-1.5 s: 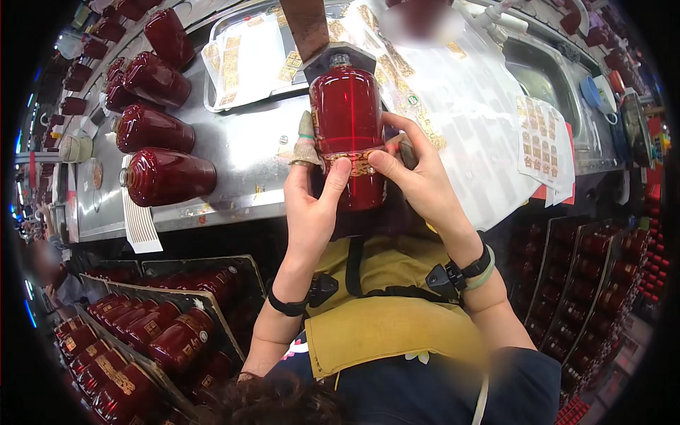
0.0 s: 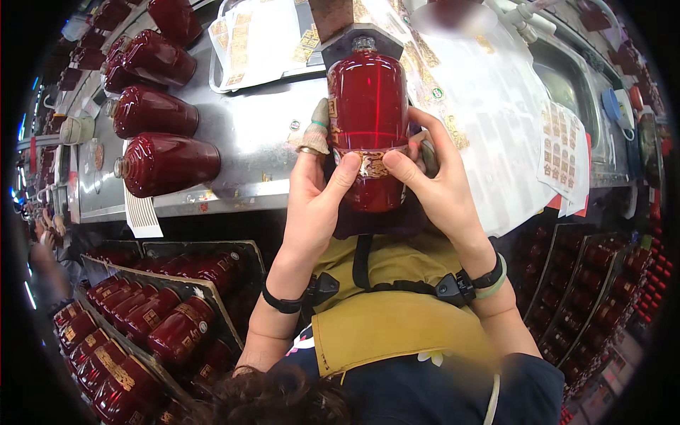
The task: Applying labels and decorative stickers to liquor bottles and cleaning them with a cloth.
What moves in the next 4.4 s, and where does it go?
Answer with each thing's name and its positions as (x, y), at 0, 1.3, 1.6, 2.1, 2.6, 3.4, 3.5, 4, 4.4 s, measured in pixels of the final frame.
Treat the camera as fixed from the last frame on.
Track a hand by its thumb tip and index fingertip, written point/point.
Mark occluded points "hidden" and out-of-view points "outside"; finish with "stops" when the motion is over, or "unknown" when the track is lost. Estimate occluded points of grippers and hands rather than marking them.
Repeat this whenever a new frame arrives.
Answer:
dark green squeegee scraper: (424, 152) (438, 145) (399, 163) (431, 159) (418, 164) (418, 160) (412, 158) (382, 194) (371, 138)
left hand: (357, 152)/(329, 108) (394, 212)/(381, 155) (373, 191)/(326, 127) (377, 190)/(320, 122) (380, 188)/(323, 122) (377, 190)/(338, 127) (377, 188)/(345, 125) (379, 187)/(331, 131) (374, 194)/(323, 131)
right hand: (381, 158)/(401, 117) (448, 131)/(441, 103) (411, 149)/(415, 128) (430, 144)/(433, 130) (438, 145)/(437, 130) (424, 146)/(432, 136) (415, 145)/(424, 135) (405, 208)/(385, 209) (391, 155)/(371, 145)

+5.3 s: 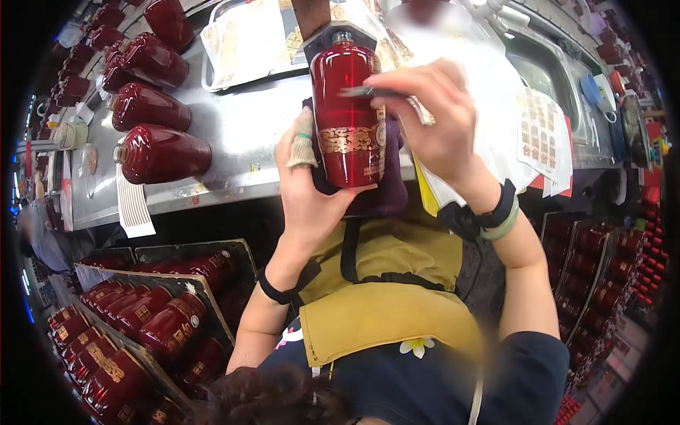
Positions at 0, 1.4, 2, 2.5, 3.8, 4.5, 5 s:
dark green squeegee scraper: (370, 93) (368, 174) (363, 162) (435, 99) (428, 96) (379, 151) (344, 192)
left hand: (360, 177)/(307, 115) (325, 155)/(323, 115) (347, 177)/(314, 123) (357, 177)/(356, 125) (355, 171)/(372, 131) (351, 171)/(308, 113) (344, 172)/(314, 117)
right hand: (374, 125)/(362, 114) (392, 183)/(375, 176) (380, 165)/(374, 151) (432, 104)/(442, 91) (422, 103)/(431, 90) (360, 174)/(350, 169) (374, 186)/(355, 184)

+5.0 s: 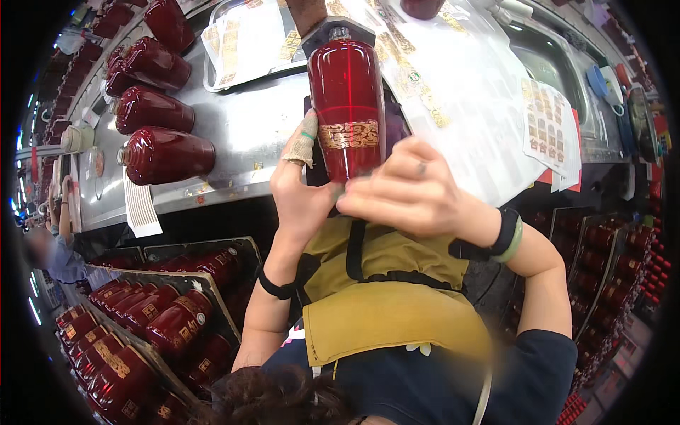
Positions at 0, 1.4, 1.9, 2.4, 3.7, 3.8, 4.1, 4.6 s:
dark green squeegee scraper: (345, 189) hidden (359, 69) (388, 87) (340, 75) (339, 74) (394, 91) (397, 93)
left hand: (347, 168)/(315, 114) (360, 169)/(331, 127) (368, 169)/(304, 111) (351, 170)/(313, 117) (354, 171)/(306, 114) (353, 171)/(305, 114) (354, 174)/(318, 113) (357, 165)/(317, 93)
right hand: (376, 182)/(355, 180) (372, 180)/(357, 168) (361, 98)/(352, 80) (404, 101)/(400, 91) (359, 69)/(353, 59) (359, 83)/(352, 74) (399, 101)/(398, 90) (364, 174)/(359, 171)

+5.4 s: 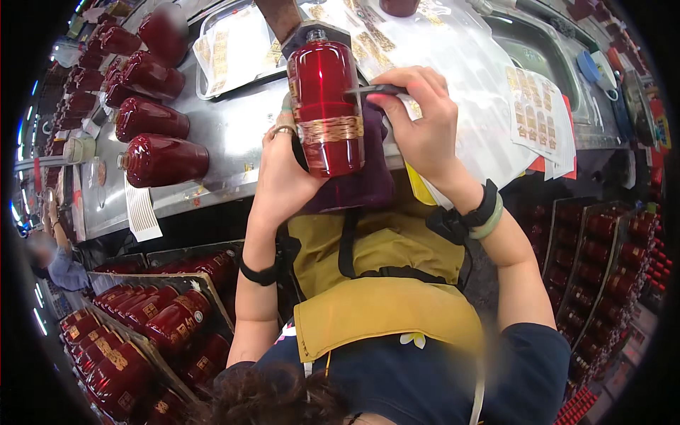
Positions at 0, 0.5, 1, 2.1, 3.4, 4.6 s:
dark green squeegee scraper: (377, 91) (349, 173) (372, 79) (386, 176) hidden (393, 71)
left hand: (334, 159)/(308, 103) (338, 166)/(291, 112) (352, 164)/(285, 102) (283, 82)/(272, 74) (260, 70)/(266, 61) (241, 59)/(238, 26)
right hand: (376, 112)/(376, 104) (359, 167)/(352, 165) (368, 92)/(361, 83) (352, 194)/(347, 157) (339, 177)/(311, 154) (354, 75)/(337, 50)

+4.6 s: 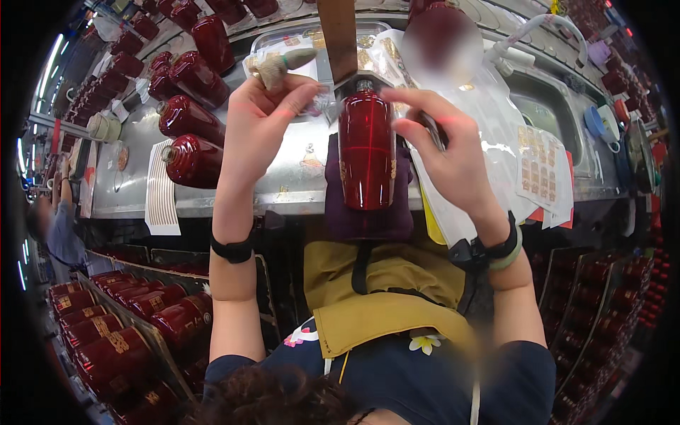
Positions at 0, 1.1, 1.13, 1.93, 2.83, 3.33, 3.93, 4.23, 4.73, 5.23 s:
dark green squeegee scraper: (431, 130) (385, 38) (394, 37) (414, 133) (442, 159) (445, 168) (433, 160) (525, 89) (409, 143) (397, 146)
square gold character decal: (317, 103) (360, 133) (364, 134) (372, 139) (373, 133) (373, 133) (373, 133) (373, 133) (373, 133) (368, 134)
left hand: (306, 92)/(306, 61) (356, 148)/(352, 116) (361, 154)/(359, 120) (360, 131)/(345, 108) (503, 222)/(542, 131) (482, 203)/(503, 143) (456, 172)/(470, 134) unknown
right hand: (400, 128)/(389, 105) (368, 48)/(362, 30) (374, 48)/(368, 31) (377, 132)/(389, 101) (416, 148)/(413, 127) (417, 155)/(414, 134) (408, 147)/(408, 128) (484, 68)/(538, 27) (381, 134)/(394, 100) (366, 138)/(385, 108)

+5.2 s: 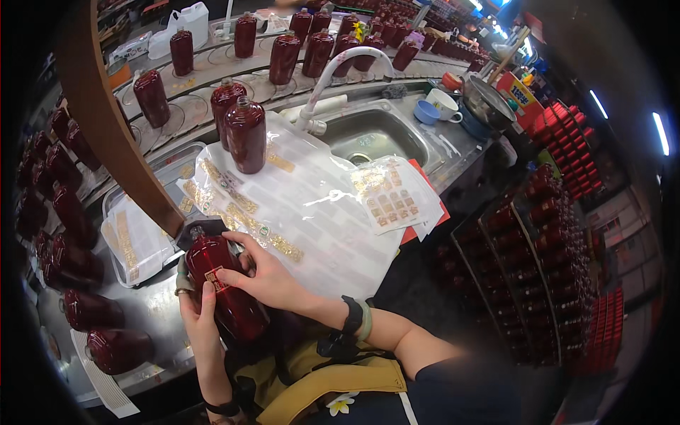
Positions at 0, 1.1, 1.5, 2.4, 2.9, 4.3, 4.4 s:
dark green squeegee scraper: (250, 266) (290, 219) (279, 221) (260, 257) hidden (262, 263) (261, 267)
left hand: (204, 284)/(188, 260) (188, 283)/(184, 264) (193, 277)/(191, 255) (213, 274)/(193, 253) stops
right hand: (221, 275)/(224, 235) (259, 217)/(274, 162) (249, 218)/(248, 182) (226, 272)/(233, 235) unknown

